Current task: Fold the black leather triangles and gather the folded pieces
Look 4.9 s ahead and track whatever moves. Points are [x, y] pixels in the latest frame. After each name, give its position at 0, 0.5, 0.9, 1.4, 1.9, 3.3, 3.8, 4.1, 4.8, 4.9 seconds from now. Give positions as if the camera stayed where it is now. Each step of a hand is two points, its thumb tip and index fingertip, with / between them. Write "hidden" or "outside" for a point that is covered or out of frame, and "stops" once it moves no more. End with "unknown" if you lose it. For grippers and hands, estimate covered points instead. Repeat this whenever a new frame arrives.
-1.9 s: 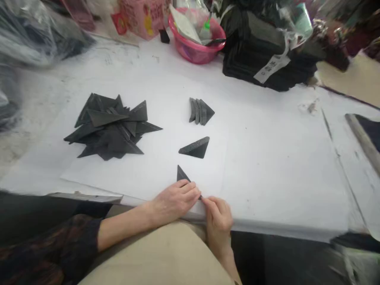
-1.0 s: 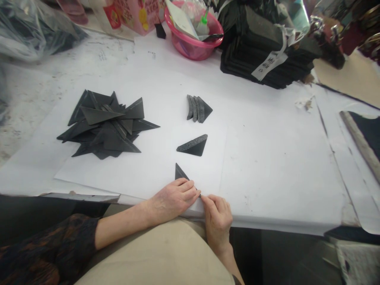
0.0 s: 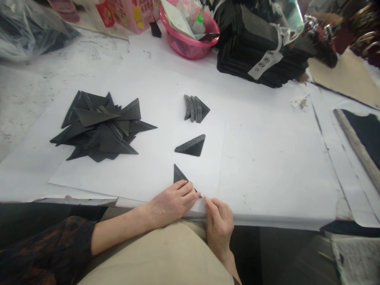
black leather triangle: [181, 179] [181, 179] [181, 177] [184, 185] [183, 184] [104, 113] [87, 114] stops
black leather triangle: [194, 146] [194, 146] [194, 146] [194, 146] [194, 146] [189, 148] [191, 179] [191, 185] [188, 187] [188, 187]
left hand: [191, 200]/[201, 194] [191, 199]/[199, 193] [189, 196]/[196, 191] [170, 172]/[178, 167] [165, 167]/[176, 157] [89, 123]/[89, 119] [182, 179]/[185, 178] [184, 184]/[185, 182] [182, 181]/[188, 174] [181, 181]/[187, 175]
right hand: [209, 207]/[205, 198] [207, 205]/[203, 198] [206, 204]/[199, 195] [208, 205]/[203, 196] [194, 193]/[199, 195] [193, 149]/[190, 137] [195, 173]/[195, 170] [193, 178]/[194, 179] [193, 182]/[188, 180] [192, 182]/[188, 179]

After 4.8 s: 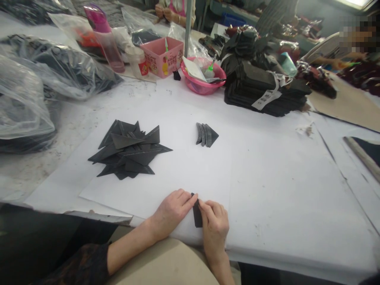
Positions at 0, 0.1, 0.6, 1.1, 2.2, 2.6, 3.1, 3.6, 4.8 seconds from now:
left hand: [192, 204]/[199, 197] [192, 204]/[198, 198] [191, 204]/[196, 200] [189, 202]/[194, 196] [189, 202]/[194, 196] [184, 195]/[188, 190] [187, 200]/[192, 194] stops
right hand: [203, 206]/[198, 203] [202, 206]/[198, 202] [201, 207]/[196, 199] [202, 207]/[196, 199] [201, 208]/[196, 200] [195, 200]/[191, 193] [196, 200]/[191, 193] [203, 209]/[198, 201] [202, 210]/[198, 203]

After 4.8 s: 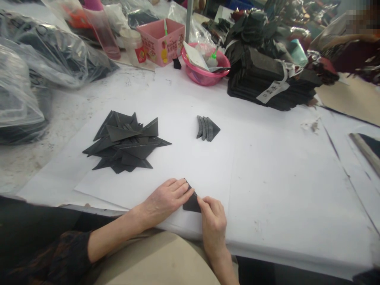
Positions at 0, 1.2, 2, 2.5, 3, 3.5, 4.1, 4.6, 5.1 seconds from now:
black leather triangle: [191, 202] [194, 199] [194, 198] [192, 195] stops
left hand: [186, 196]/[194, 191] [194, 205]/[201, 199] [199, 209]/[204, 203] [200, 213]/[207, 207] [200, 213]/[208, 208] [200, 216]/[209, 210] stops
right hand: [202, 205]/[197, 198] [208, 214]/[204, 206] [212, 215]/[208, 213] [212, 217]/[208, 213] [214, 219]/[211, 213] [215, 220]/[210, 216] [216, 223]/[211, 215] [216, 223]/[210, 215] [218, 224]/[214, 216]

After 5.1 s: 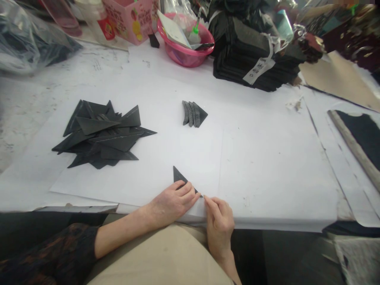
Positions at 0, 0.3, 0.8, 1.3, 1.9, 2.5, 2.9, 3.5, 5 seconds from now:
black leather triangle: [181, 180] [181, 181] [186, 187] [188, 198] [187, 206] [183, 192] [181, 191] [172, 182] [92, 123]
left hand: [191, 200]/[201, 194] [191, 199]/[197, 193] [182, 191]/[190, 185] [197, 193]/[196, 197] [197, 198]/[191, 202] [171, 184]/[166, 192] [171, 179]/[162, 187] [168, 172]/[159, 182] [169, 141]/[167, 135]
right hand: [209, 205]/[205, 198] [203, 201]/[202, 197] [200, 196]/[201, 197] [201, 197]/[200, 195] [202, 197]/[201, 198] [206, 184]/[204, 195] [198, 184]/[198, 191] [187, 178]/[189, 188] [199, 132]/[199, 126]

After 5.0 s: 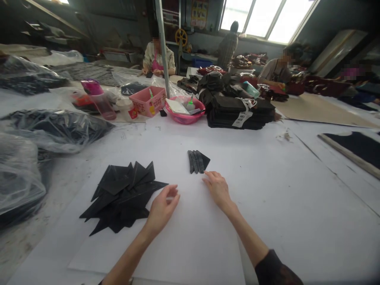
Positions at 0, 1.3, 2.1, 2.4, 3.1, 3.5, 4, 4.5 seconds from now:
black leather triangle: [204, 162] [197, 229] [200, 235] [200, 232] [200, 235] [206, 259] [207, 261] [199, 260]
small stack of black leather triangles: [194, 162] [202, 212] [199, 212] [199, 211] [199, 211] [200, 216] [201, 214] [202, 212]
left hand: [180, 194]/[178, 187] [186, 205]/[198, 201] [201, 258]/[194, 236] [196, 246]/[199, 239] [197, 249]/[201, 243] [202, 269]/[204, 267] [201, 278]/[203, 268] [196, 275]/[200, 272]
right hand: [204, 179]/[203, 173] [213, 246]/[207, 239] [207, 223]/[204, 225] [207, 222]/[205, 225] [205, 223]/[204, 227] [211, 217]/[210, 220] [214, 215]/[209, 212] [203, 242]/[199, 240]

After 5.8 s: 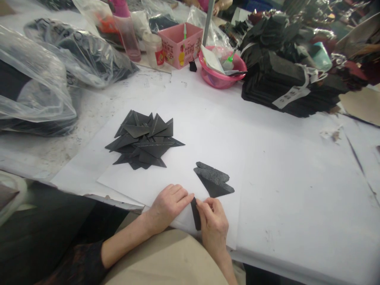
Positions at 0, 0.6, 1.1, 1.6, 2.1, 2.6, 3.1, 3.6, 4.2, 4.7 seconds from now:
left hand: [188, 200]/[193, 196] [188, 202]/[190, 201] [188, 203]/[190, 200] [188, 203]/[190, 200] [185, 200]/[188, 196] [183, 197]/[187, 194] [182, 194]/[185, 192] [185, 202]/[192, 196] [184, 203]/[193, 196] [187, 201]/[194, 196]
right hand: [201, 206]/[196, 203] [201, 206]/[194, 202] [200, 207]/[194, 200] [200, 207]/[194, 201] [197, 202]/[191, 197] [197, 203]/[191, 196] [198, 202]/[191, 196] [201, 206]/[196, 202] [201, 208]/[196, 200] [204, 208]/[199, 204]

